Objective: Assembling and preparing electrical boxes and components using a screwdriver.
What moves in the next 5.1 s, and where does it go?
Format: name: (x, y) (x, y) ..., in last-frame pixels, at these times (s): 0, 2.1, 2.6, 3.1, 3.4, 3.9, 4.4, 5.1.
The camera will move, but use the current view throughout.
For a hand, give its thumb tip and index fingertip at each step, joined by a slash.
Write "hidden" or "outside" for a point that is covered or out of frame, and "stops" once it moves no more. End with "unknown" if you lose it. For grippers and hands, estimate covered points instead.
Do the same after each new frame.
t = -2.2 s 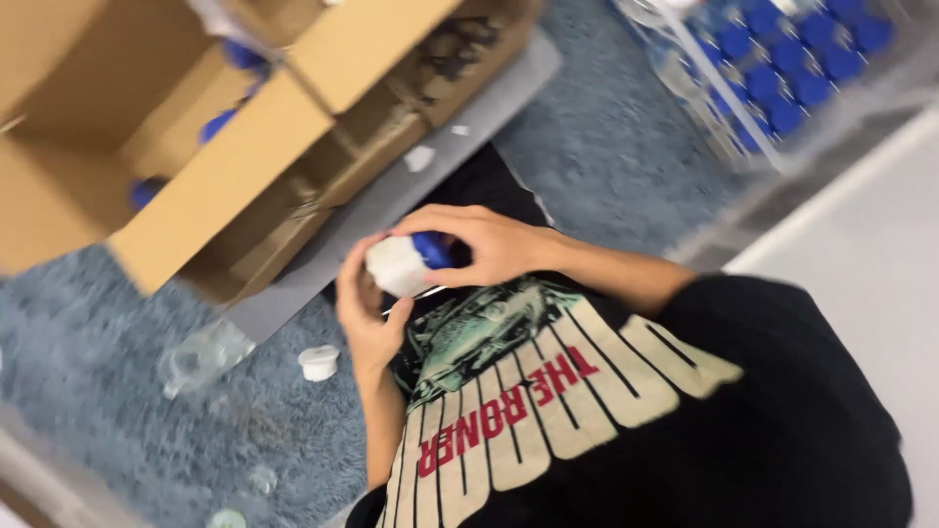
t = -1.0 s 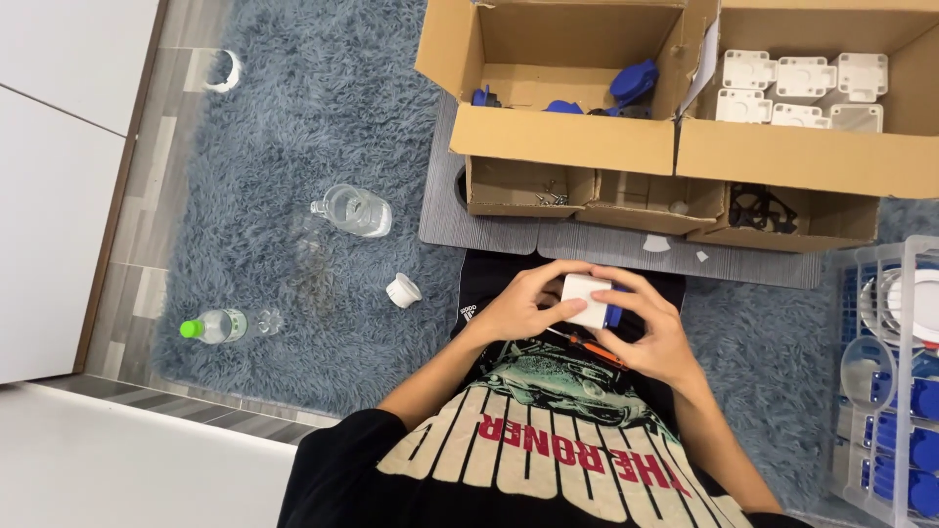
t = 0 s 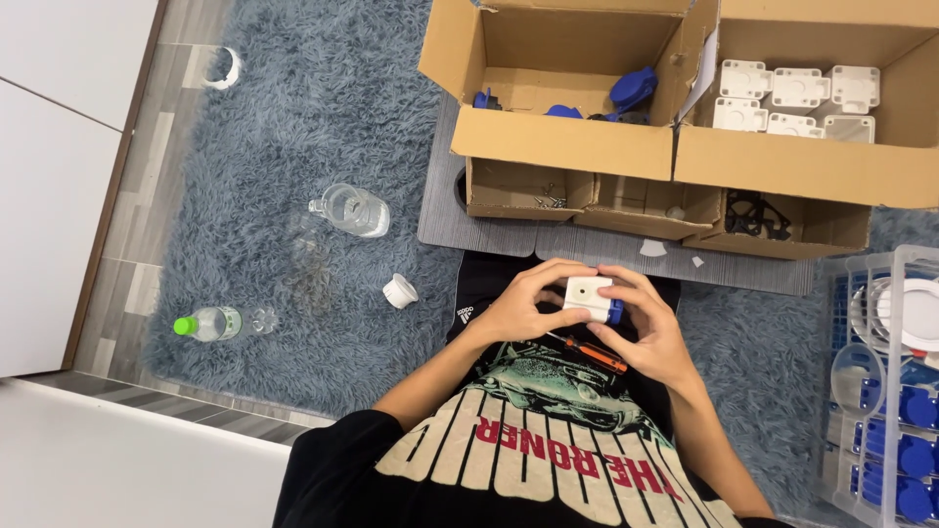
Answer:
blue and black socket insert: (632, 89) (632, 89) (632, 89) (632, 89) (637, 75) (606, 71) (498, 191) (564, 256)
left hand: (587, 311)/(594, 269) (548, 459)/(584, 479) (582, 167)/(597, 145) (617, 123)/(621, 64) (615, 106)/(625, 87) (614, 94)/(611, 55) (519, 213)/(528, 166) (579, 287)/(570, 254)

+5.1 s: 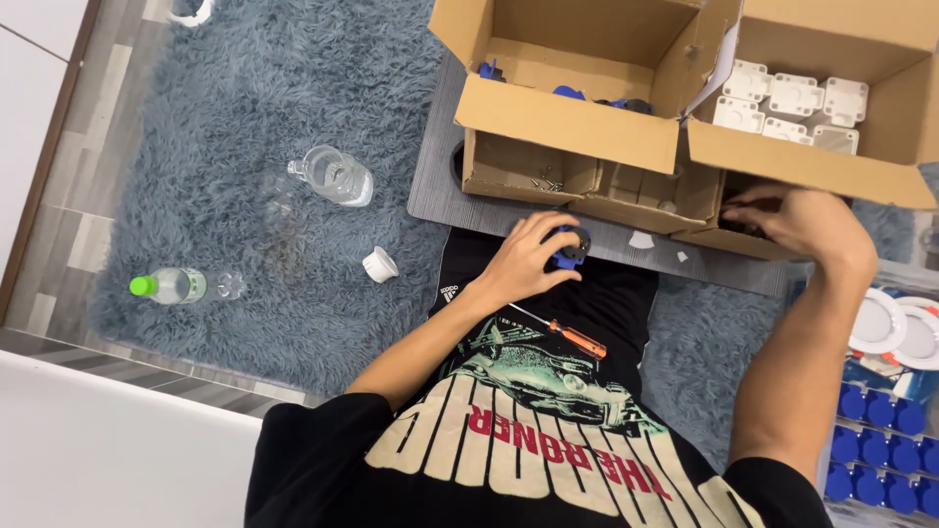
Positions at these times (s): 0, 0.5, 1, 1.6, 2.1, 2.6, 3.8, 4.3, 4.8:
blue and black socket insert: (568, 246) (566, 233) (573, 229) (574, 223) (574, 223) (575, 232) (574, 231) (574, 231) (569, 238)
black rubber gasket: hidden (775, 239) (624, 240) (589, 246) (581, 242) (575, 234) (573, 233) (574, 234) (569, 240)
left hand: (579, 278)/(574, 245) (580, 266)/(566, 227) (586, 261)/(574, 222) (570, 253)/(568, 229) (563, 238)/(574, 239) (557, 236)/(567, 236) (559, 236)/(564, 236) (564, 252)/(560, 243) (566, 264)/(551, 226)
right hand: (739, 215)/(731, 212) (761, 226)/(775, 228) (647, 248)/(648, 242) (609, 259)/(608, 253) (596, 248)/(600, 243) (595, 243)/(594, 241) (587, 240)/(585, 241) (586, 246)/(584, 245) (588, 252)/(582, 254)

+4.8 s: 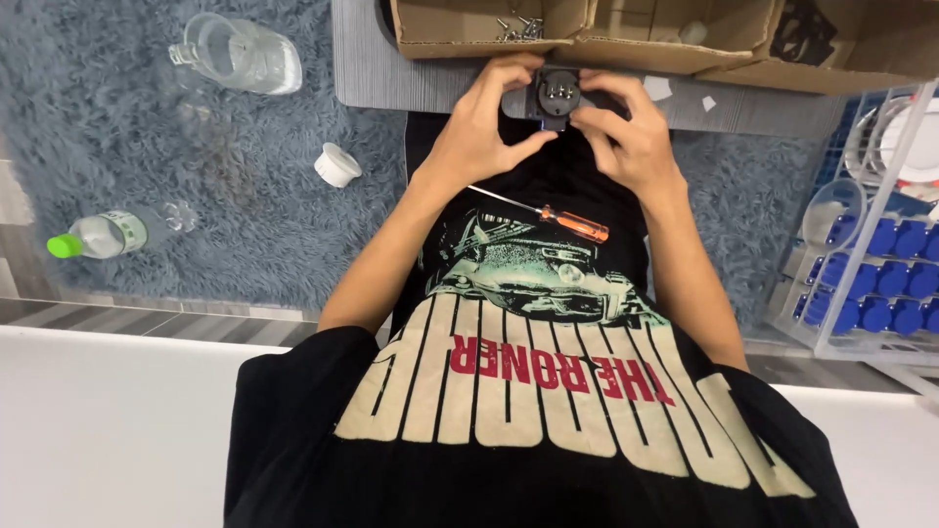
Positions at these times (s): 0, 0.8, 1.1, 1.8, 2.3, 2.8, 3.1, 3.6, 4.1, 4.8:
blue and black socket insert: (556, 97) (556, 90) (554, 82) (554, 83) (557, 83) (542, 96) (540, 97) (539, 98) (529, 111) (520, 132)
white plastic socket housing: outside outside outside outside outside outside outside outside (891, 25) (581, 143)
left hand: (554, 135)/(530, 84) (554, 130)/(528, 71) (551, 125)/(529, 60) (550, 128)/(529, 62) (553, 125)/(532, 62) (543, 134)/(525, 71) (543, 137)/(527, 71) (541, 138)/(526, 70) (504, 107)/(510, 88) (546, 178)/(529, 95)
right hand: (584, 112)/(576, 117) (573, 116)/(572, 114) (579, 349)/(556, 347) (546, 364)/(531, 358) (530, 369)/(519, 372) outside outside outside (877, 108)/(935, 2) (566, 179)/(585, 94)

